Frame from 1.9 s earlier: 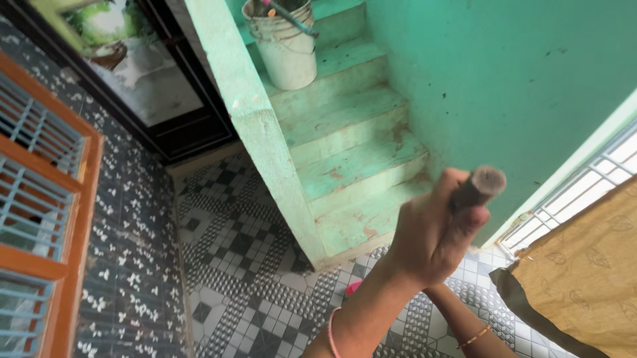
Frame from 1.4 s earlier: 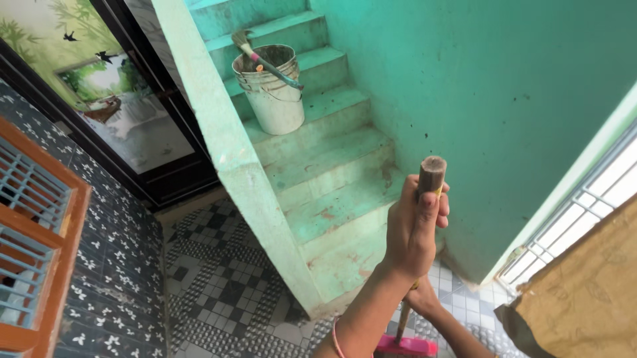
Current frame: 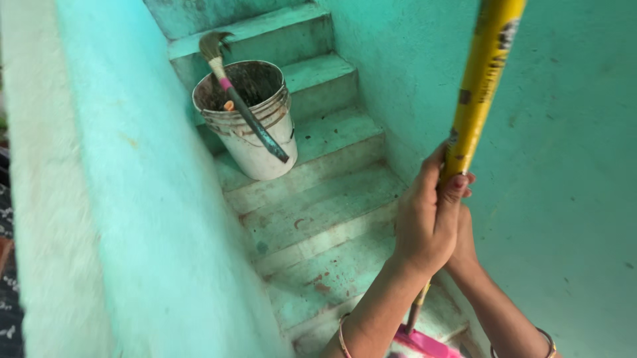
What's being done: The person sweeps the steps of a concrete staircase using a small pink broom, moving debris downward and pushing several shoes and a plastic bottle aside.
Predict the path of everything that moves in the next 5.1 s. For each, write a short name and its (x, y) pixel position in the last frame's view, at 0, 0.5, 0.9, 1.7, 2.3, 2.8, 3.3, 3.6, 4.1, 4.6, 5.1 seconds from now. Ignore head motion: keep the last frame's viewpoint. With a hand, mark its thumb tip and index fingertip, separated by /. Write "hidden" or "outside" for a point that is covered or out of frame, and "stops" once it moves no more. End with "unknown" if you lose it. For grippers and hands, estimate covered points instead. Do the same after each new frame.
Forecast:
pink broom with yellow handle: (453, 169) (300, 72) (270, 48) (417, 216) outside outside (490, 263) (486, 235) (434, 137) (400, 68) (329, 13)
left hand: (459, 178)/(455, 146) (299, 62)/(288, 47) (273, 40)/(258, 27) (431, 241)/(408, 205) outside outside (506, 289)/(491, 249) (499, 254)/(486, 209) (445, 148)/(435, 117) (411, 75)/(399, 46) (336, 17)/outside
right hand: (420, 214)/(424, 210) (325, 127)/(315, 122) (299, 91)/(292, 99) (425, 246)/(411, 240) outside outside (480, 286)/(465, 275) (477, 255)/(460, 248) (429, 160)/(416, 162) (395, 96)/(385, 100) (332, 42)/(324, 46)

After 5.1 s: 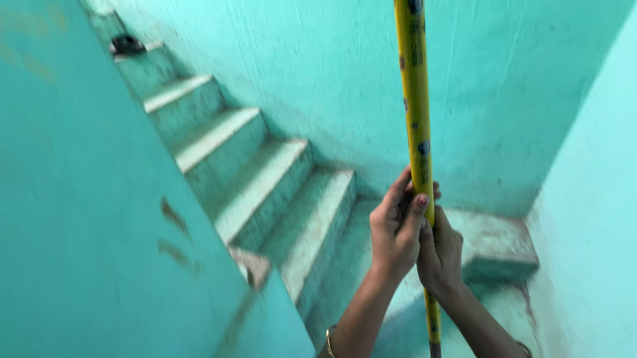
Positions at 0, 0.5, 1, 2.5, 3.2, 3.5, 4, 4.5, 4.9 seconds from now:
pink broom with yellow handle: (423, 184) (391, 92) (350, 49) outside (89, 20) (100, 44) (114, 81) (84, 28) outside
left hand: (426, 196)/(414, 165) (388, 94)/(381, 72) (351, 50)/(342, 33) outside (89, 12)/outside (107, 46)/(89, 24) (115, 63)/(107, 52) outside outside
right hand: (425, 219)/(418, 217) (390, 115)/(387, 121) (353, 69)/(346, 69) outside (103, 37)/(89, 49) (130, 70)/(119, 70) (180, 143)/(178, 158) (147, 102)/(148, 119) (123, 42)/(135, 49)

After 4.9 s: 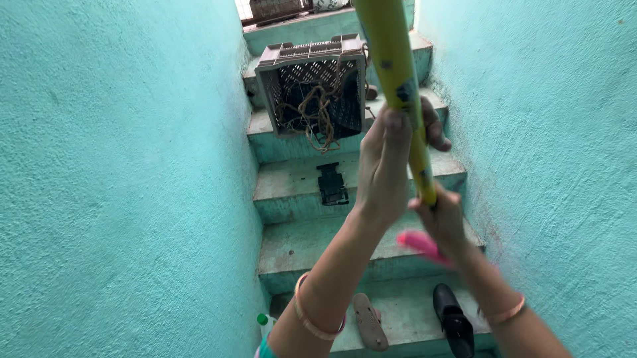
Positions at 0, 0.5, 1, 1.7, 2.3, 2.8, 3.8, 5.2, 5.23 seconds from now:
pink broom with yellow handle: (416, 154) (406, 160) (361, 164) (310, 171) (376, 132) (321, 128) (293, 120) (245, 143) (239, 142)
black toy car chassis: (331, 184) (331, 184) (331, 184) (331, 184) (331, 184) (321, 236) (291, 272) stops
left hand: (391, 123)/(428, 123) (401, 152)/(418, 154) (350, 160)/(371, 150) (260, 151)/(300, 144) (348, 138)/(375, 120) (300, 100)/(302, 97) (276, 95)/(261, 84) (236, 141)/(214, 135) (223, 133)/(203, 127)
right hand: (411, 199)/(421, 199) (400, 211)/(401, 210) (356, 210)/(359, 212) (328, 226)/(335, 229) (374, 141)/(386, 145) (311, 160)/(319, 131) (280, 148)/(284, 130) (253, 183)/(260, 178) (251, 181)/(259, 179)

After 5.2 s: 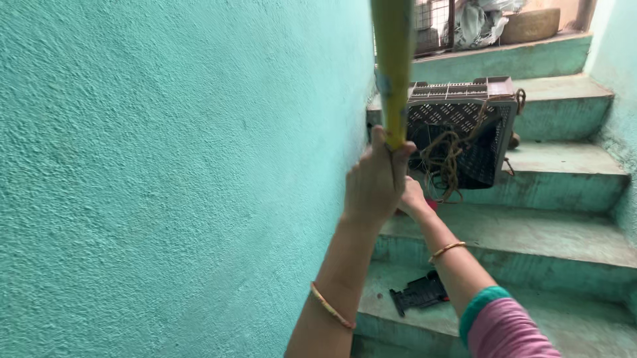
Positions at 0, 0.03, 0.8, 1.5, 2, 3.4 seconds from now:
pink broom with yellow handle: (397, 144) (392, 142) (413, 156) (534, 181) hidden hidden
left hand: (413, 142)/(388, 129) (406, 130)/(382, 120) (448, 10)/(422, 4) outside outside unknown
right hand: (380, 184)/(386, 181) (379, 182)/(385, 182) (394, 161)/(405, 161) (511, 169)/(512, 164) (614, 175)/(610, 166) outside

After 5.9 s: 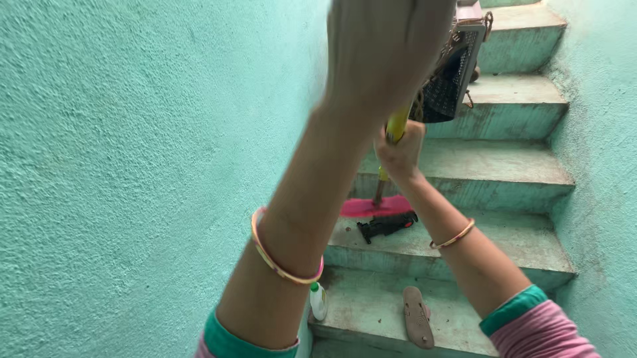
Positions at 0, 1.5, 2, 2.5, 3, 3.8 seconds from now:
pink broom with yellow handle: (396, 127) (374, 179) (329, 194) (347, 214) (363, 211) (407, 171)
brown sandal with pink strap: (417, 317) (417, 317) (391, 286) (400, 315) (462, 156) (461, 134)
black shoe: (496, 323) (496, 323) (496, 323) (496, 323) (499, 319) (504, 313)
right hand: (375, 122)/(381, 137) (351, 223)/(354, 220) (399, 310)/(403, 308) (406, 340)/(414, 335) (463, 194)/(472, 185) (498, 334)/(498, 344)

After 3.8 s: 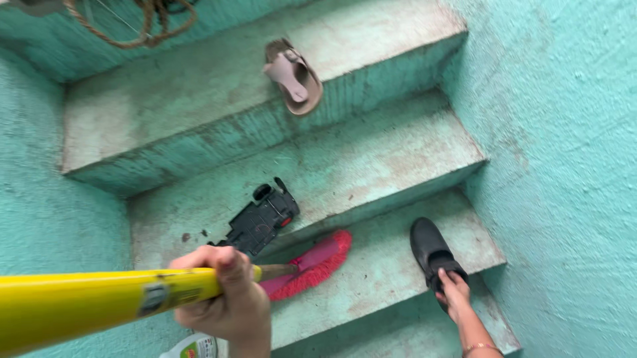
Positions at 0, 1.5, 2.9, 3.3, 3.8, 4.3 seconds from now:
pink broom with yellow handle: (194, 285) (183, 285) (155, 207) (162, 217) (146, 246) (159, 244)
black shoe: (438, 261) (329, 80) stops
black toy car chassis: (257, 221) (268, 217) (241, 40) stops
plastic bottle with green cap: (192, 349) hidden (203, 327) (394, 208) (401, 55) (370, 40)
left hand: (229, 252)/(222, 257) (227, 272)/(229, 280) (151, 221)/(179, 207) (192, 222)/(198, 216) (188, 230)/(188, 232) (199, 223)/(200, 231)
right hand: (437, 266)/(439, 269) (330, 201)/(332, 207) (214, 325)/(208, 313) (420, 206)/(427, 191) (420, 30)/(437, 12) (377, 21)/outside

